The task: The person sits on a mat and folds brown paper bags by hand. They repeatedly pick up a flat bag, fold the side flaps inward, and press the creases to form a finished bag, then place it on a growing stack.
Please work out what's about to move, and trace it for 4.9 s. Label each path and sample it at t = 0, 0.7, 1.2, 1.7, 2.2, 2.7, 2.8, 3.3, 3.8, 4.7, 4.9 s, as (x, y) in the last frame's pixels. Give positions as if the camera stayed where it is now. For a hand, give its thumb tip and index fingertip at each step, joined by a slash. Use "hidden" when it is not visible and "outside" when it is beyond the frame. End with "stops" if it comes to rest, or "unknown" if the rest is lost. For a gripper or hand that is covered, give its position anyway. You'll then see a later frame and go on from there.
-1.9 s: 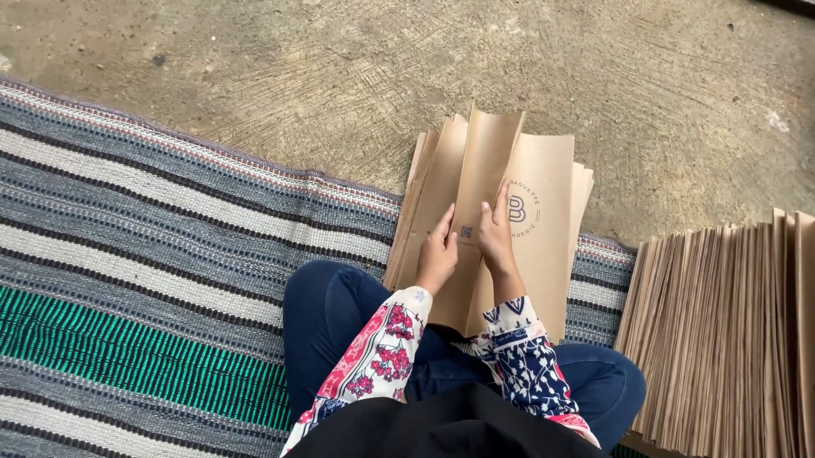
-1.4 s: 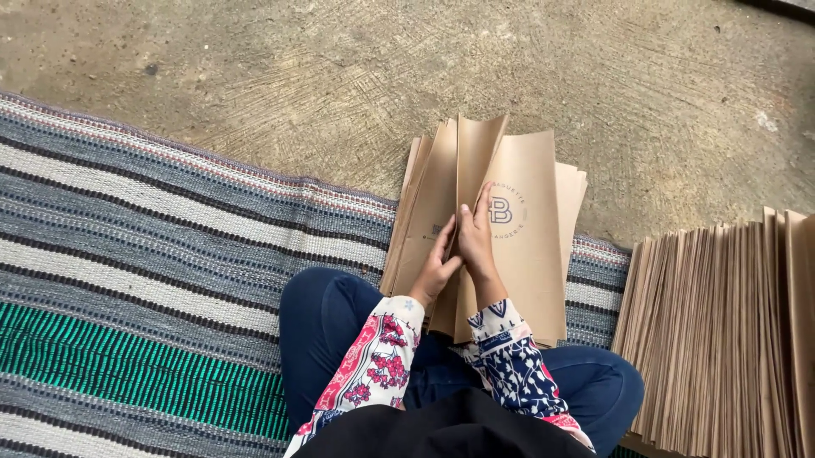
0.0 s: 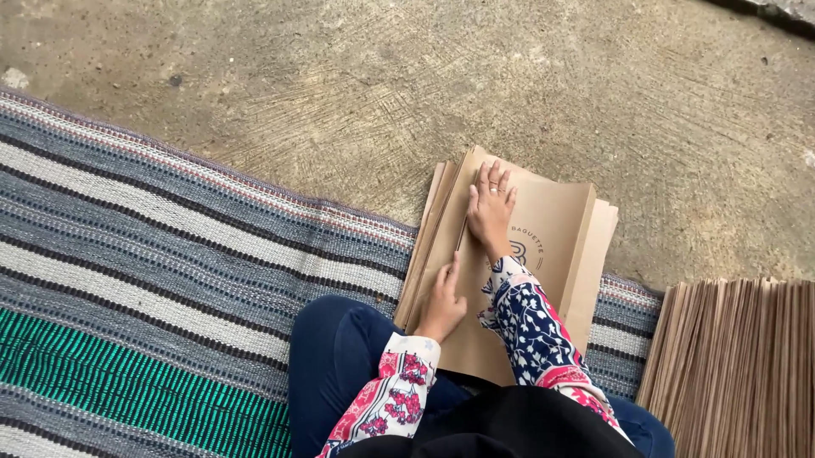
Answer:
brown paper bag with logo: (507, 265) (503, 265) (508, 267) (505, 263) (500, 272) (503, 279) (502, 275) (497, 278) (503, 285) stops
left hand: (458, 302)/(459, 251) (460, 321)/(446, 292) (459, 317)/(448, 289) (471, 326)/(462, 292) (461, 332)/(456, 296) (454, 331)/(448, 306) (465, 353)/(446, 322) (469, 388)/(457, 363) (491, 350)/(455, 341) (489, 332)/(456, 339) (497, 337)/(463, 342)
right hand: (472, 187)/(483, 162) (466, 190)/(480, 166) (486, 192)/(500, 164) (473, 192)/(487, 166) (443, 235)/(467, 208) (440, 282)/(454, 252) (440, 278)/(451, 248) (443, 267)/(448, 243) (566, 339)/(567, 334) (498, 355)/(514, 344) (512, 366)/(523, 350)

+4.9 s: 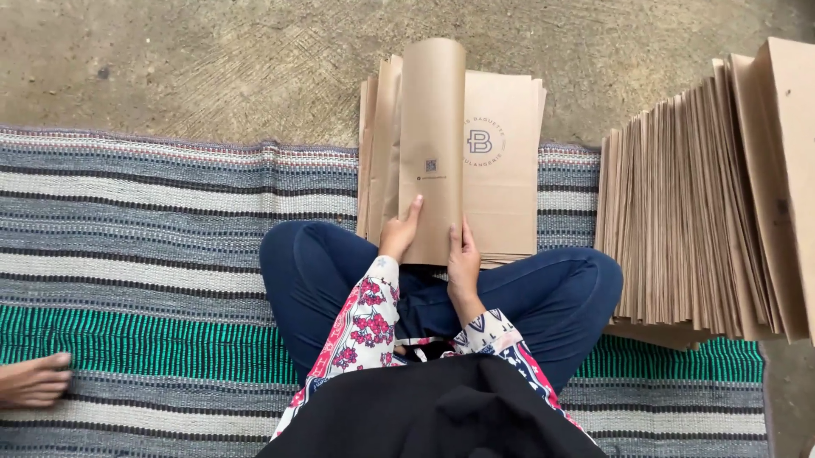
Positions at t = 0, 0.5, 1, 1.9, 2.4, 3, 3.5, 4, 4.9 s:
brown paper bag with logo: (429, 155) (423, 154) (427, 156) (434, 156) (431, 159) (434, 157) (436, 159) (444, 156) (457, 161)
left hand: (425, 195)/(411, 221) (419, 196)/(409, 222) (420, 201)/(413, 221) (425, 204)/(415, 229) (425, 206)/(415, 230) (424, 212)/(417, 230) (430, 202)/(423, 214) (429, 156)/(426, 143) (452, 148)/(448, 110)
right hand: (455, 226)/(466, 214) (458, 227)/(468, 213) (459, 199)/(465, 202) (460, 139)/(471, 132) (458, 123)/(466, 118) (458, 87)/(472, 84) (461, 78)/(465, 74) (471, 78)/(470, 82) (464, 118)/(475, 112)

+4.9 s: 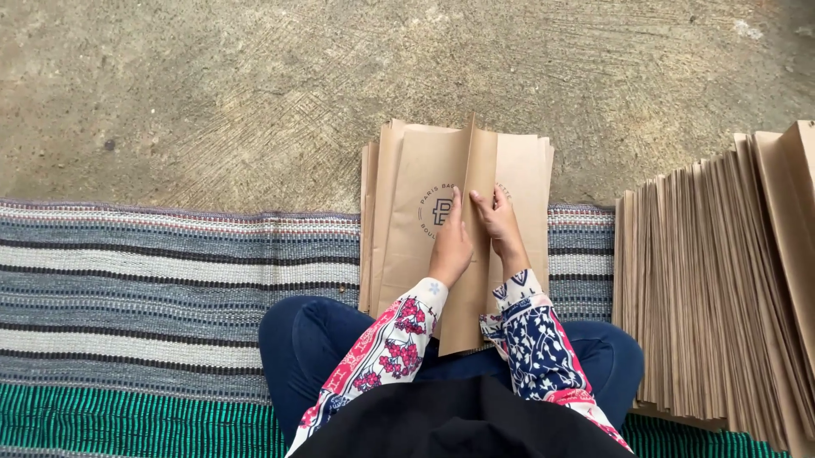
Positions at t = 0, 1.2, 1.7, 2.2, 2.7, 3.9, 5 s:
brown paper bag with logo: (466, 235) (439, 230) stops
left hand: (460, 228)/(455, 189) (489, 310)/(472, 253) (477, 339)/(487, 283) (493, 345)/(496, 291) (487, 316)/(495, 297) (488, 333)/(495, 292) (449, 323)/(422, 275)
right hand: (472, 189)/(484, 178) (485, 184)/(487, 189) (475, 187)/(486, 190) (479, 186)/(490, 161) (474, 191)/(481, 159) (455, 188)/(474, 165) (448, 266)/(471, 242)

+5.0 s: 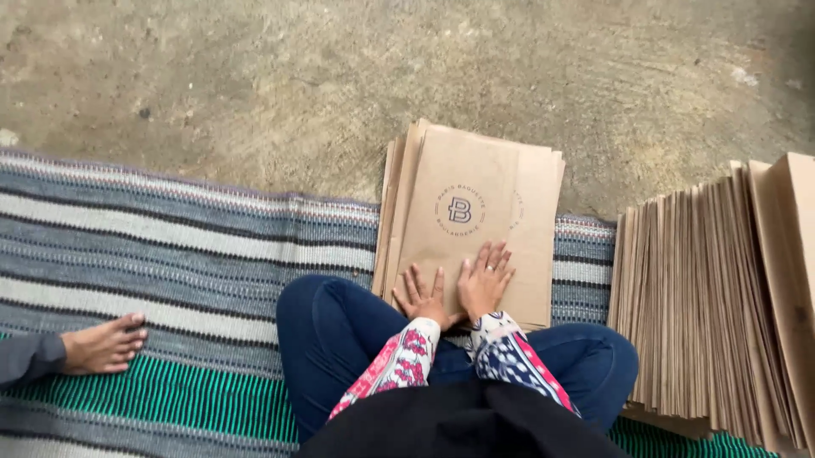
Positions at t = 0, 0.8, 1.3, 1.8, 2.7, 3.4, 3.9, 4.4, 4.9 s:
brown paper bag with logo: (456, 226) (458, 232) (503, 216) outside outside outside outside outside outside
left hand: (460, 315)/(439, 268) (424, 276)/(398, 263) (450, 262)/(446, 256) (776, 355)/(745, 336) (814, 373)/(787, 301) outside/(802, 313) outside outside (702, 369)/(678, 307)
right hand: (464, 261)/(487, 242) (492, 290)/(523, 270) (567, 267)/(574, 252) outside outside outside outside outside outside

